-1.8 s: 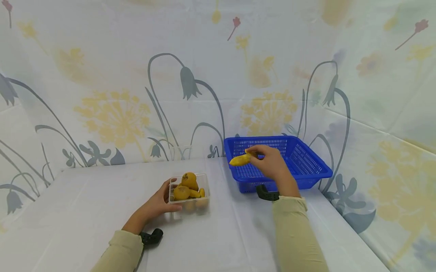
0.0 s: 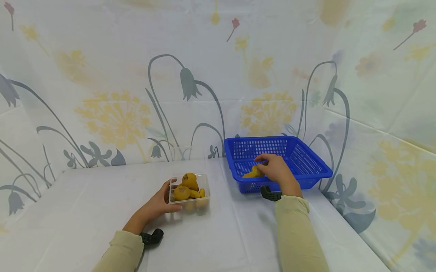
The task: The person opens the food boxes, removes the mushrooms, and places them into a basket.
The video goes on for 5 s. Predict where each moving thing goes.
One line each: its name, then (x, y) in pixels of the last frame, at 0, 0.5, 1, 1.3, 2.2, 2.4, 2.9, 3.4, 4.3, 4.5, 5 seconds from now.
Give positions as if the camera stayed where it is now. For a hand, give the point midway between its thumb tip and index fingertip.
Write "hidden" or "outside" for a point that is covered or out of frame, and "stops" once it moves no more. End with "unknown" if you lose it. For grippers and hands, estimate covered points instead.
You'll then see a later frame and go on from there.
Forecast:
yellow toy mushroom: (253, 173) (248, 165) (240, 160) stops
right hand: (258, 163) (255, 162) (248, 162) (241, 163) (223, 167) (219, 169) (210, 174) (204, 178) (190, 181) stops

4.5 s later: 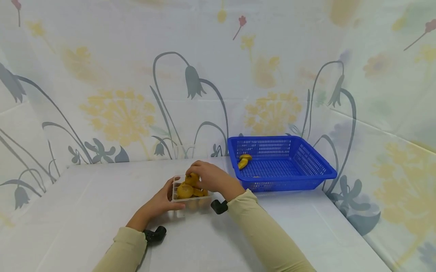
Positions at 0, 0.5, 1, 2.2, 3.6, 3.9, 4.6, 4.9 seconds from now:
yellow toy mushroom: (193, 180) (192, 181) (194, 181) (214, 168) (245, 157) (250, 160) (254, 164) (252, 168)
right hand: (193, 180) (192, 180) (194, 181) (218, 163) (250, 152) (256, 154) (258, 158) (257, 161)

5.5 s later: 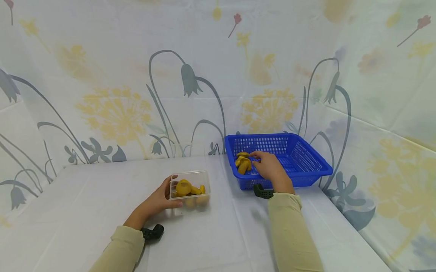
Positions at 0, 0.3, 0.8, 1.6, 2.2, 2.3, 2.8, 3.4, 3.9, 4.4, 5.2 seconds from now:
right hand: (252, 159) (247, 158) (236, 158) (215, 164) (202, 170) (200, 171) (190, 180) (183, 184) (182, 186) (184, 186) (192, 182)

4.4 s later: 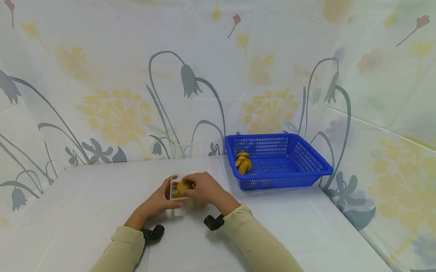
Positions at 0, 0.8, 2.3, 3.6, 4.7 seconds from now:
yellow toy mushroom: (183, 188) (188, 185) (217, 161) (248, 156) (248, 165)
right hand: (184, 187) (192, 182) (225, 157) (256, 152) (253, 160)

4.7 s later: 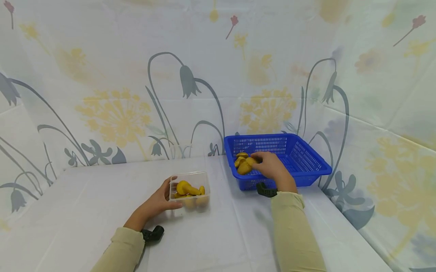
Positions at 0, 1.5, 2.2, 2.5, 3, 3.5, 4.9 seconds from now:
right hand: (252, 160) (230, 161) (212, 169) (206, 172) (196, 178) (191, 184) (192, 188)

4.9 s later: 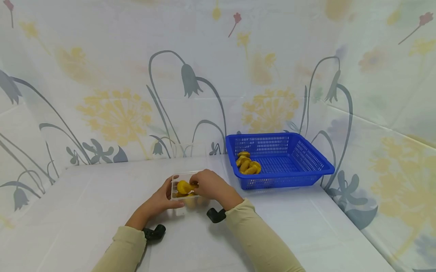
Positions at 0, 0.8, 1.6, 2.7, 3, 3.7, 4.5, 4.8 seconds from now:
yellow toy mushroom: (187, 187) (190, 182) (206, 167) (234, 154) (242, 153) (254, 155) (260, 161) (259, 171)
right hand: (194, 188) (198, 181) (213, 168) (241, 155) (249, 154) (262, 155) (267, 161) (268, 162)

